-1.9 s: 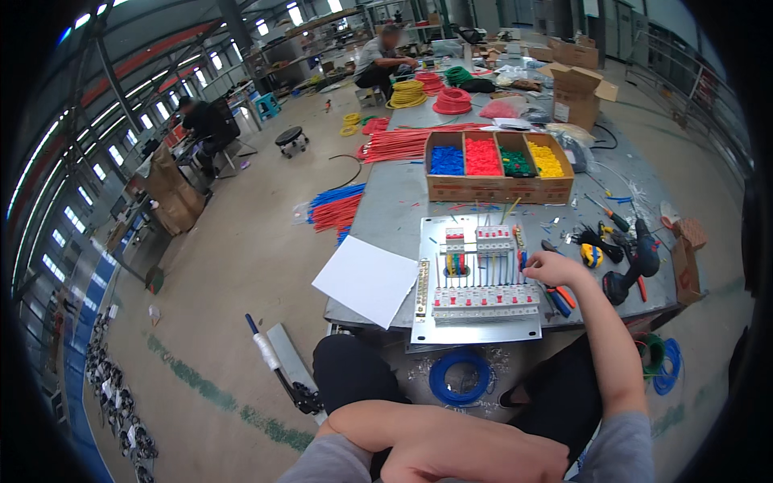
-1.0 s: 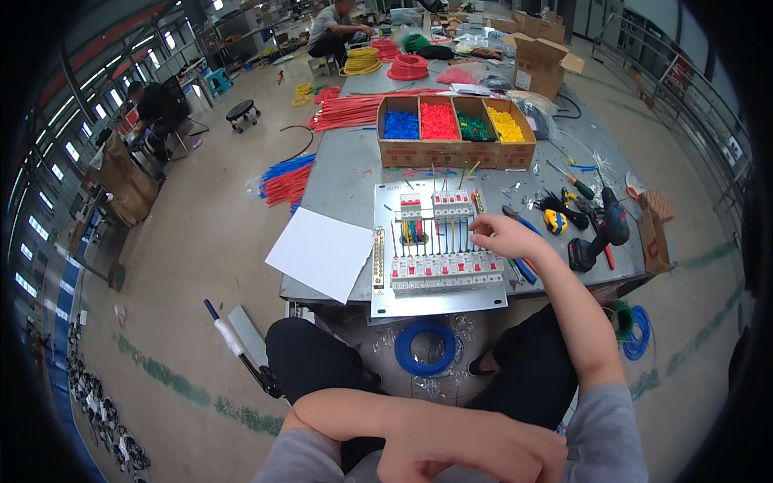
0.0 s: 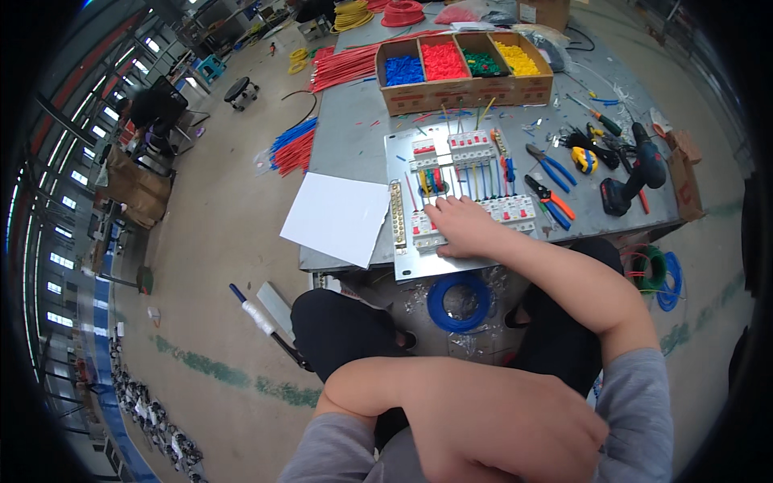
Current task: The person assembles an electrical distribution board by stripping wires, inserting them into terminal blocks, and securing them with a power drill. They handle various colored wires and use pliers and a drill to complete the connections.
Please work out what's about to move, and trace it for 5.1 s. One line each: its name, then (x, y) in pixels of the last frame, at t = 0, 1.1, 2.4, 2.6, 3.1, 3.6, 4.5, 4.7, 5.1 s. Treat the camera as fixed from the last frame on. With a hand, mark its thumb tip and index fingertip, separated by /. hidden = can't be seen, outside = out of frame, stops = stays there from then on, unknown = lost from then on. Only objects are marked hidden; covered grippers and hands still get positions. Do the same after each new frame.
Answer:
metal distribution board with circuit breakers: (459, 199) (481, 188) (450, 206) stops
short red wire: (411, 194) (411, 194) (411, 194) (414, 199) (423, 212) (431, 225) (435, 218) (439, 224) (445, 218)
left hand: outside (441, 244)/(430, 247) (433, 232)/(422, 225) (444, 233)/(435, 225) (442, 222)/(438, 224) (441, 223)/(437, 223) (440, 226)/(437, 225) (445, 226)/(443, 225) (445, 225)/(448, 220)
right hand: (441, 254)/(431, 214) (430, 285)/(414, 264) (518, 201)/(496, 184) (455, 197)/(440, 183) (424, 204)/(426, 198) (422, 203)/(424, 199) (448, 216)/(451, 214) (458, 224)/(466, 223) (453, 212)/(458, 216)

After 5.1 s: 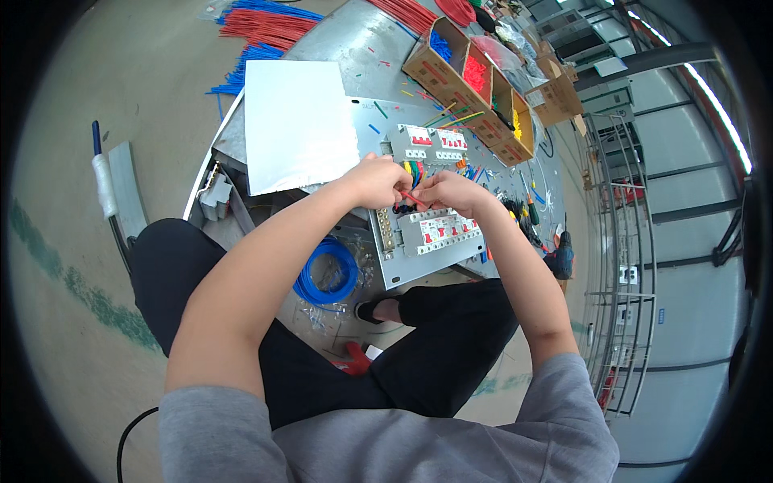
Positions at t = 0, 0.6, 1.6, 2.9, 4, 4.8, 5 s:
cordless power drill: (558, 260) (558, 260) (558, 260) (558, 260) (592, 244) (518, 220) (518, 219)
short red wire: (412, 198) (405, 196) (406, 193) (425, 186) (412, 203) stops
left hand: (394, 202)/(399, 198) (394, 197)/(397, 194) (393, 196)/(395, 193) (393, 214)/(395, 218) (388, 207)/(388, 214) (401, 207)/(404, 215) (402, 207)/(403, 215)
right hand: (413, 196)/(409, 201) (404, 200)/(400, 201) (398, 204)/(395, 207) (438, 228)/(432, 216) (577, 243)/(581, 241) (509, 243)/(505, 218) (510, 240)/(506, 218)

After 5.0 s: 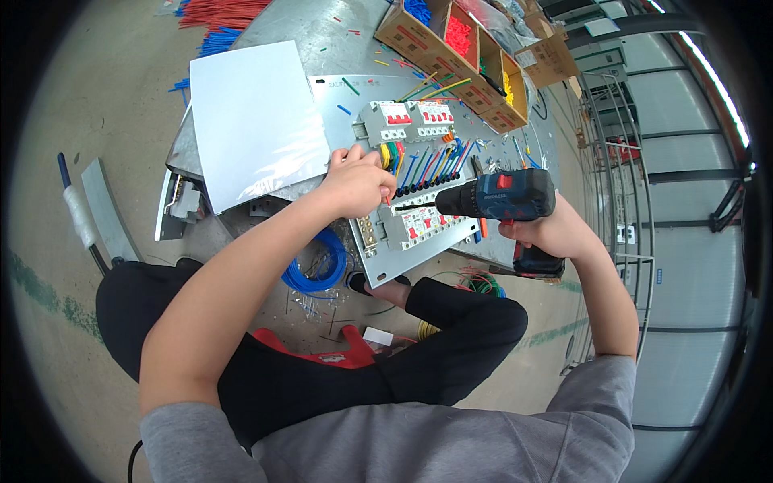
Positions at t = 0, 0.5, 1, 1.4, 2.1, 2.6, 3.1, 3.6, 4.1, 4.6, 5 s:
cordless power drill: (513, 210) (496, 190) (494, 183) (594, 184) (548, 218) (540, 221) (549, 221) stops
short red wire: (388, 200) (386, 201) (379, 200) (372, 190) (357, 190) (364, 188) (367, 187) (377, 184) stops
left hand: (383, 193)/(385, 201) (380, 194)/(385, 201) (377, 192)/(380, 197) (363, 187)/(365, 187) (350, 190)/(347, 185) (359, 188)/(353, 175) (365, 181)/(348, 155) (372, 175)/(350, 146) (368, 177)/(351, 144) (374, 195)/(365, 167) (377, 195)/(368, 161)
right hand: (504, 233)/(500, 206) (495, 216)/(486, 190) (519, 210)/(509, 179) (574, 185)/(573, 169) (538, 207)/(542, 205) (528, 218)/(526, 217) (502, 215)/(502, 214) (375, 181)/(386, 184) (380, 175)/(383, 180) (391, 160)/(392, 149) (387, 154)/(390, 150)

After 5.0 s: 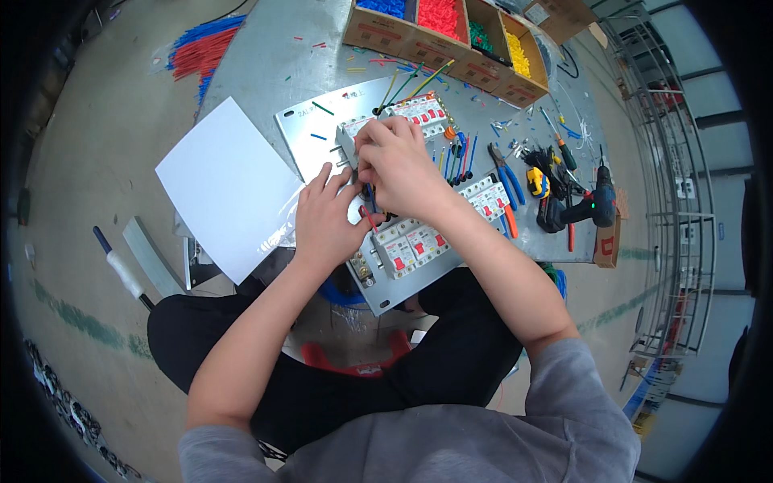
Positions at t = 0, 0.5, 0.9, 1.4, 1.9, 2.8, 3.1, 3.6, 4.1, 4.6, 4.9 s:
short blue wire: (372, 197) (370, 199) (367, 193) (370, 200) (373, 207) (387, 201) (387, 201) (386, 202) (386, 210) (384, 220) (384, 222)
left hand: (378, 216)/(361, 182) (369, 215)/(364, 200) (371, 213)/(364, 205) (376, 208)/(369, 205) (361, 201)/(362, 195) (371, 200)/(383, 196) (373, 199)/(384, 194) (372, 197)/(382, 192) (374, 200)/(384, 197) (382, 217)/(382, 217) (377, 219)/(378, 224)
right hand: (371, 175)/(372, 171) (369, 175)/(371, 172) (368, 174)/(367, 168) (384, 195)/(378, 184) (386, 187)/(389, 188) (403, 213)/(403, 210) (404, 214)/(406, 211) (399, 213)/(401, 206) (412, 216)/(408, 209) (573, 243)/(595, 237) (578, 211)/(593, 203)

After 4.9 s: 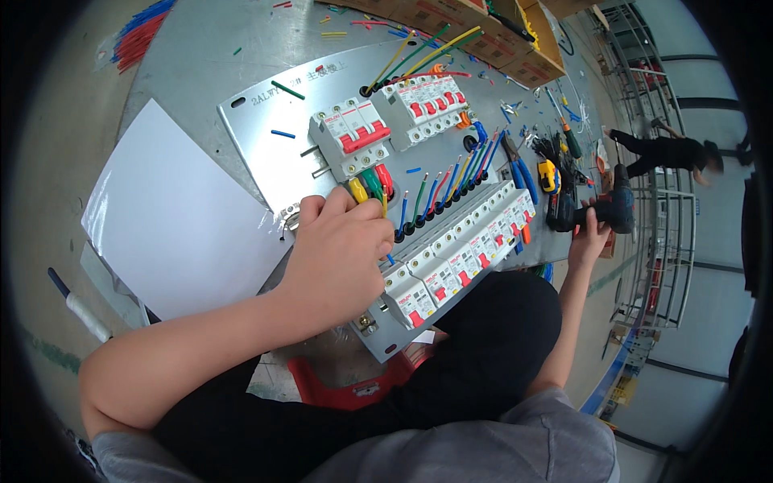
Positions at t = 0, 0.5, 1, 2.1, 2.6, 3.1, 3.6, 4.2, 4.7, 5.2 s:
cordless power drill: (605, 210) (674, 256) (583, 316) (667, 408) (645, 298) (561, 335) (532, 365) (546, 326) (543, 345) (536, 337)
short red wire: (364, 251) (364, 251) (364, 251) (364, 251) (364, 255) (379, 262) stops
left hand: (376, 247)/(377, 253) (379, 244)/(379, 252) (384, 240)/(384, 246) (366, 229)/(374, 220) (353, 271)/(360, 247) (369, 256)/(370, 257) (372, 254)/(376, 255) stops
right hand: (590, 209)/(603, 200) (667, 257)/(664, 209) (576, 342)/(579, 300) (642, 315)/(633, 266) (569, 324)/(585, 279) (559, 361)/(563, 318) (557, 365)/(572, 306) (575, 349)/(576, 280) (567, 354)/(577, 296) (574, 346)/(555, 280)

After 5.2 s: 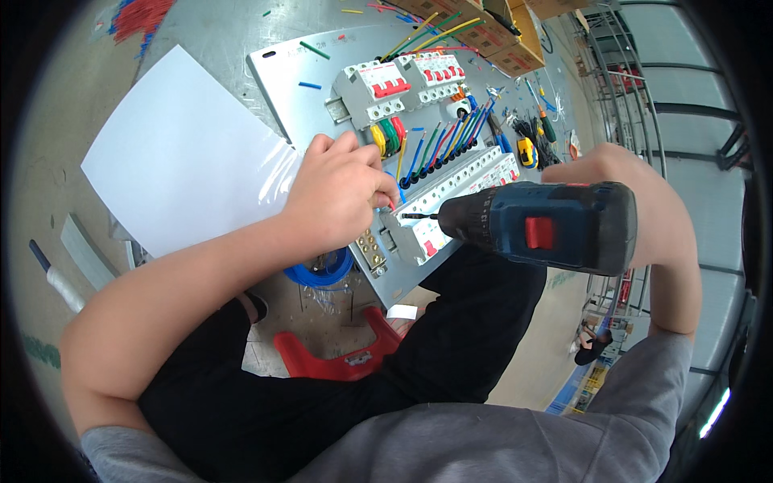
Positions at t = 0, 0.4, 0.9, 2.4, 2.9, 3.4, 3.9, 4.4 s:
cordless power drill: (546, 226) (665, 191) (592, 212) (575, 199) stops
short red wire: (390, 203) (375, 187) (369, 197) (384, 189) (384, 189) (384, 189) (382, 185) (373, 185)
left hand: (383, 201)/(387, 203) (354, 170)/(361, 150) (351, 184)/(340, 176) (378, 246)/(365, 205) (375, 270)/(363, 222) (368, 275)/(357, 227) (373, 203)/(350, 210) (363, 197)/(353, 218)
right hand: (572, 257)/(547, 203) (640, 201)/(643, 177) (587, 197)/(592, 190) (435, 249)/(418, 194) (430, 258)/(407, 213) (432, 262)/(407, 213) (422, 257)/(406, 210) (424, 257)/(407, 209)

